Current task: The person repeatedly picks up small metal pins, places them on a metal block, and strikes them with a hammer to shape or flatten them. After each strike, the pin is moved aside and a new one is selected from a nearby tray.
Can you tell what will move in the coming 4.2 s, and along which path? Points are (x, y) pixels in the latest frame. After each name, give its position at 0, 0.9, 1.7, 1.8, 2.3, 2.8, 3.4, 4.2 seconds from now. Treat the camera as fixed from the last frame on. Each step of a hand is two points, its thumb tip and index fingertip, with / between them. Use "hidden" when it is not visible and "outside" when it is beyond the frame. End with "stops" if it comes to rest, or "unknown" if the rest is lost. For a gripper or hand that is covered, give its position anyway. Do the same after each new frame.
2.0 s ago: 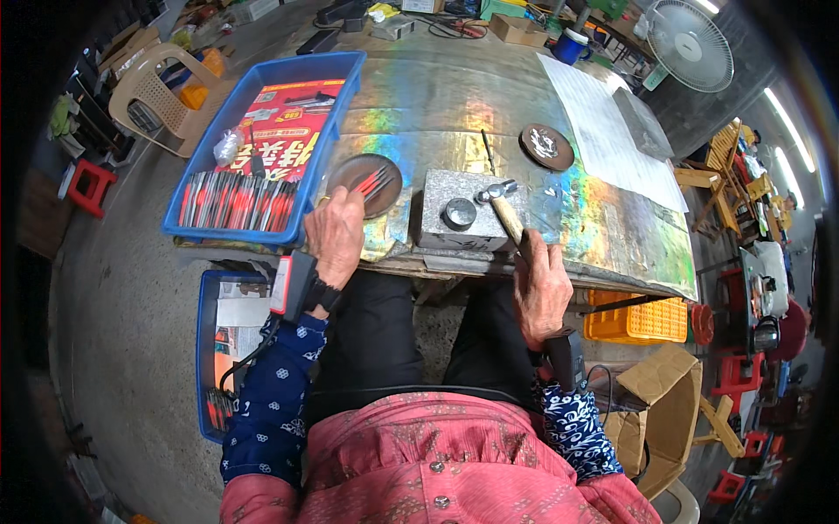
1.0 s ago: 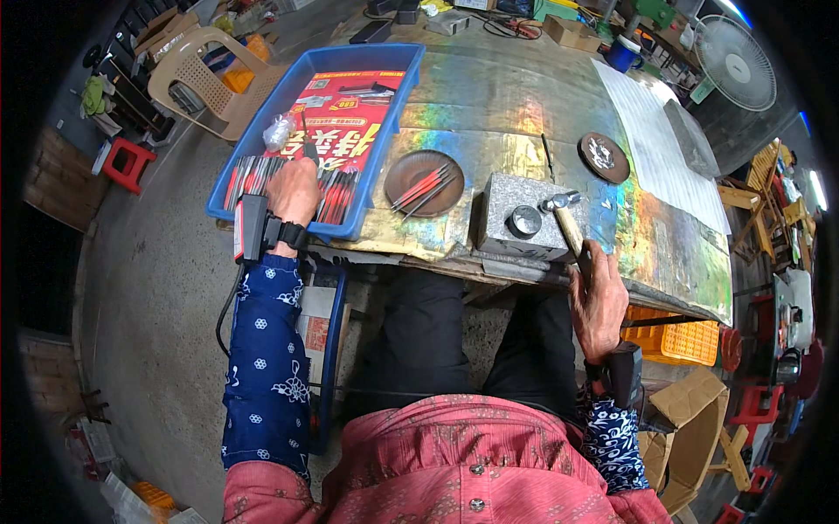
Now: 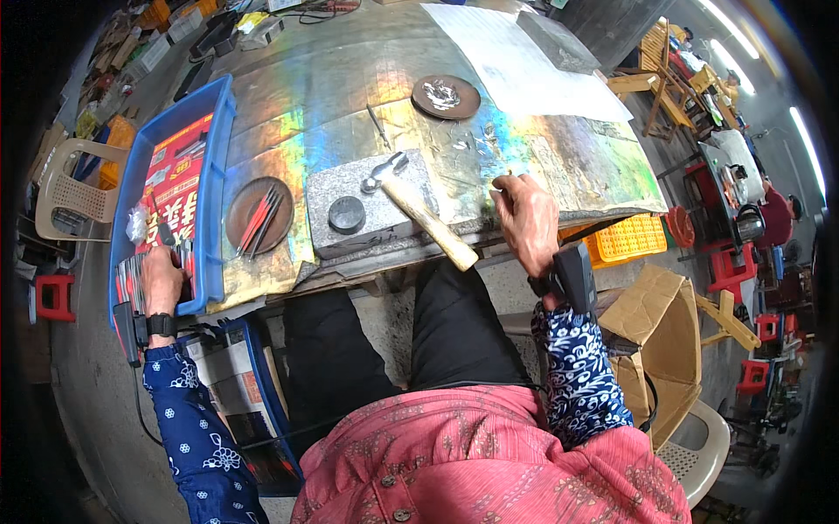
red-coated metal pin: hidden (160, 208) (298, 205) (301, 203) (292, 212) (312, 245) (314, 251) (300, 225)
tiny white tip piece: hidden hidden hidden hidden (474, 197) (374, 271) (373, 276) (353, 246)
left hand: (181, 269)/(172, 264) (185, 222)/(186, 215) (307, 215)/(309, 208) (311, 217)/(311, 208) (307, 222)/(308, 207) (322, 252)/(331, 235) (332, 261)/(335, 241) (315, 230)/(320, 217)
right hand: (496, 192)/(497, 184) (496, 182)/(499, 179) (497, 189)/(500, 184) (497, 189)/(497, 186) (479, 200)/(478, 192) (396, 276)/(383, 259) (382, 276)/(384, 264) (380, 248)/(388, 238)

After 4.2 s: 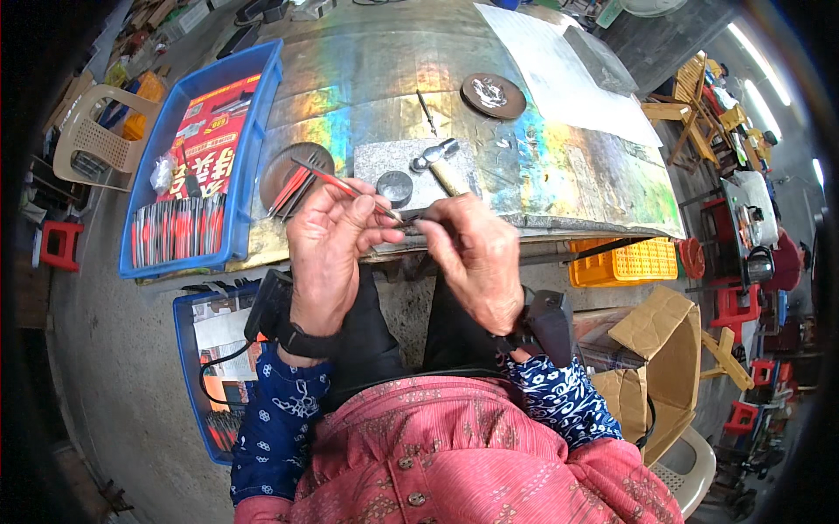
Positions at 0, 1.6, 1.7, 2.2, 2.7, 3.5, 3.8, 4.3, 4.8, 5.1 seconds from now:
wooden-handled ball-peen hammer: (454, 187) (502, 150) (475, 155) (466, 146) (482, 140) (467, 182) (454, 183) stops
red-coated metal pin: (349, 190) (396, 169) (397, 169) (397, 169) (399, 169) (293, 186) (298, 180) hidden hidden hidden
left hand: (364, 197)/(369, 186) (397, 180)/(395, 168) (398, 181)/(395, 169) (398, 181)/(394, 170) (397, 182)/(393, 169) (287, 210)/(278, 189) (287, 202)/(287, 197) (262, 198)/(265, 192) (215, 210)/(215, 185) (212, 213)/(214, 192)
right hand: (424, 225)/(434, 216) (523, 216)/(533, 167) (524, 216)/(526, 160) (509, 200)/(507, 151) (521, 197)/(519, 148) (494, 220)/(494, 183) (483, 232)/(480, 187) (478, 232)/(481, 184) stops

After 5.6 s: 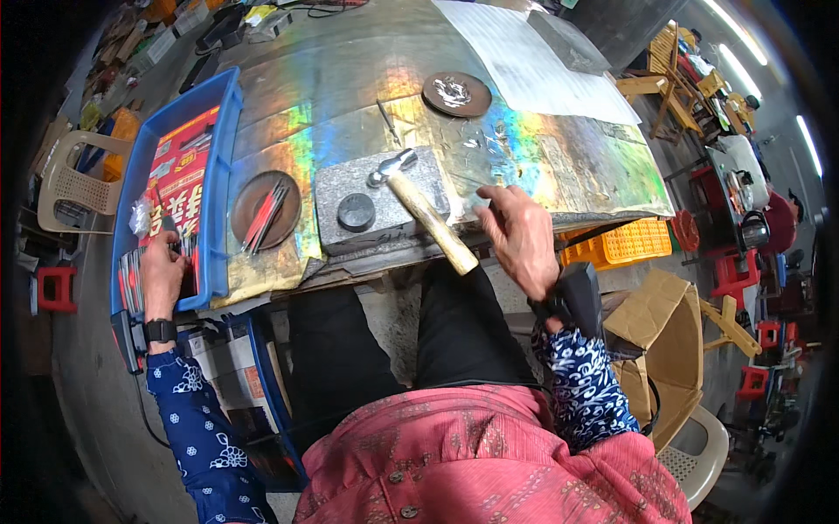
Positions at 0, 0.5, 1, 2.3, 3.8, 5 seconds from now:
wooden-handled ball-peen hammer: (423, 214) (423, 214) (423, 214) (423, 214) (423, 214) (414, 199)
red-coated metal pin: hidden (159, 208) (254, 192) (309, 212) (326, 253) (321, 183)
tiny white tip piece: hidden hidden hidden (446, 230) (383, 270) hidden
left hand: (179, 259)/(174, 243) (164, 230)/(163, 223) (257, 196)/(259, 194) (328, 223)/(329, 214) (337, 257)/(342, 242) (340, 192)/(338, 186)
right hand: (481, 209)/(484, 192) (502, 181)/(500, 175) (494, 176)/(497, 176) (457, 232)/(456, 224) (392, 273)/(398, 272) (438, 248)/(442, 204)

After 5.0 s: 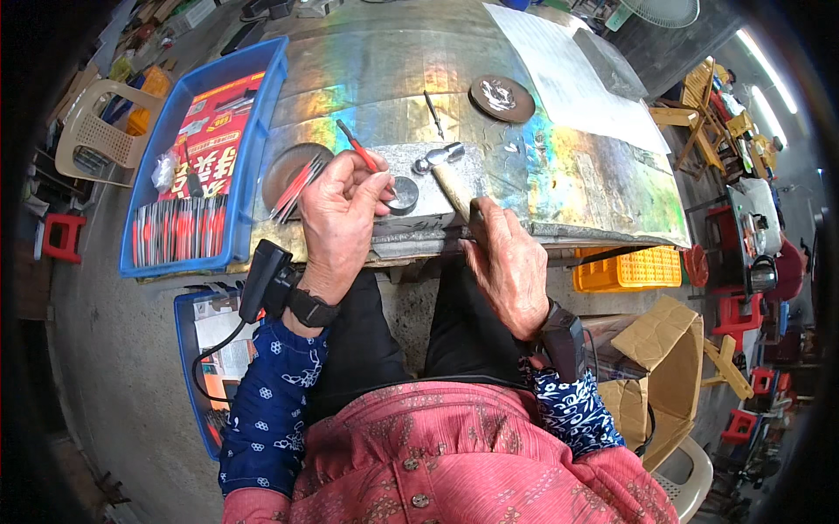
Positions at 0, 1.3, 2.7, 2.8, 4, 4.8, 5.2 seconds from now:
wooden-handled ball-peen hammer: (455, 193) (488, 170) (493, 164) (488, 166) (458, 192) stops
red-coated metal pin: (368, 161) (406, 171) (374, 161) (363, 158) (303, 178) hidden hidden
left hand: (386, 174)/(385, 167) (404, 186)/(400, 174) (379, 179)/(376, 161) (369, 178)/(367, 157) (292, 200)/(291, 194) (233, 199)/(238, 180) (231, 199)/(233, 193)
right hand: (471, 243)/(483, 201) (537, 237)/(545, 188) (533, 210)/(538, 173) (530, 211)/(535, 175) (479, 233)/(487, 191) (484, 233)/(491, 192) (476, 236)/(487, 193)

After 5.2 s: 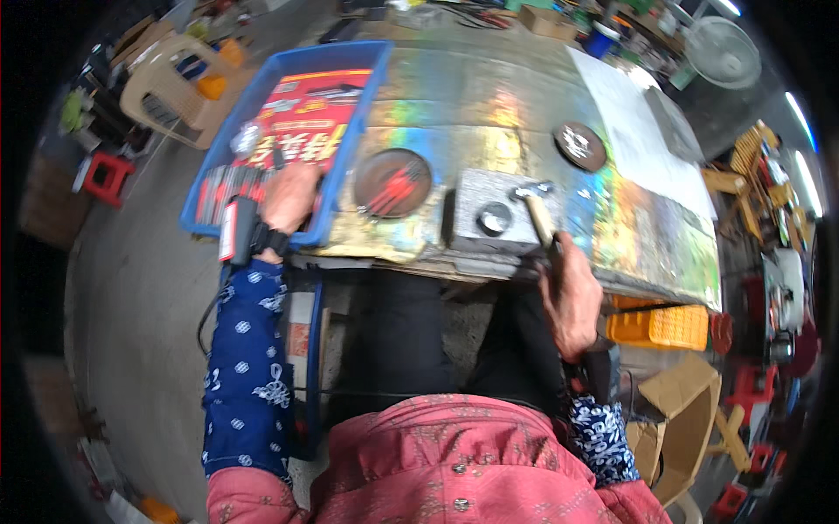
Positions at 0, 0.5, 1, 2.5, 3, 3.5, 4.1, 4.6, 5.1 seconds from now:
red-coated metal pin: hidden hidden (289, 167) (462, 196) (471, 235) (464, 239) (463, 238) (454, 232) (455, 182)
tiny white tip piece: hidden hidden hidden (572, 252) (514, 277) (507, 278) (508, 275) (497, 266) hidden
left hand: (314, 182)/(316, 178) (302, 185)/(303, 167) (297, 161)/(291, 150) (469, 208)/(467, 198) (482, 241)/(488, 230) (470, 249)/(480, 234) (469, 245)/(480, 233) (467, 241)/(477, 231) (468, 196)/(472, 186)
right hand: (545, 267)/(563, 231) (591, 246)/(598, 233) (596, 234)/(595, 230) (578, 255)/(579, 247) (524, 281)/(523, 272) (517, 286)/(517, 279) (513, 283)/(516, 277) (501, 273)/(509, 271) (544, 264)/(557, 241)

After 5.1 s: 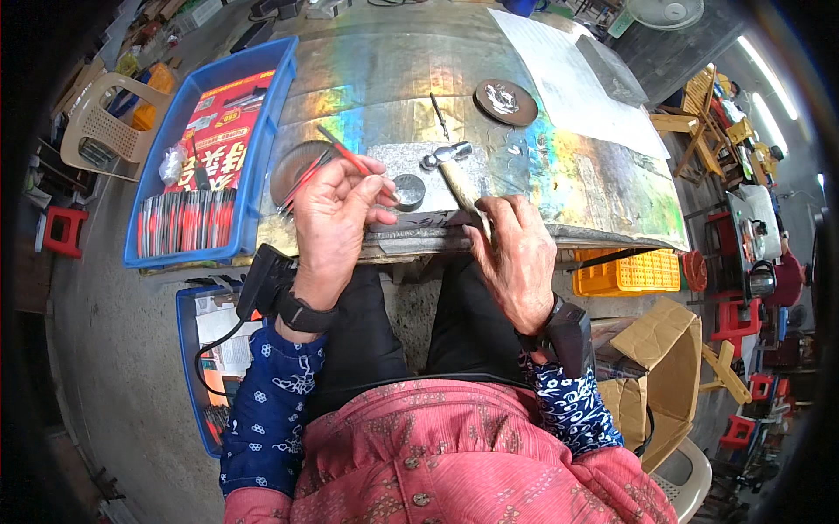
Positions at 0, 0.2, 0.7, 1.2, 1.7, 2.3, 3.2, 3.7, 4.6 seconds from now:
wooden-handled ball-peen hammer: (463, 191) (462, 191) (462, 190) (466, 186) (515, 149) (489, 159) (500, 173) (470, 190) (460, 191)
red-coated metal pin: (359, 164) (373, 159) (377, 159) (400, 175) (414, 175) (416, 176) (387, 153) (296, 181) (310, 191)
left hand: (375, 175)/(378, 164) (388, 173)/(392, 163) (392, 172)/(395, 164) (401, 180)/(405, 174) (412, 184)/(410, 174) (410, 183)/(409, 174) (393, 169)/(401, 162) (312, 196)/(311, 181) (281, 200)/(285, 191)
right hand: (474, 231)/(483, 204) (473, 237)/(485, 201) (471, 234)/(484, 196) (489, 225)/(492, 191) (542, 215)/(553, 175) (535, 213)/(528, 167) (530, 214)/(534, 177) (496, 232)/(499, 193) (472, 239)/(484, 193)

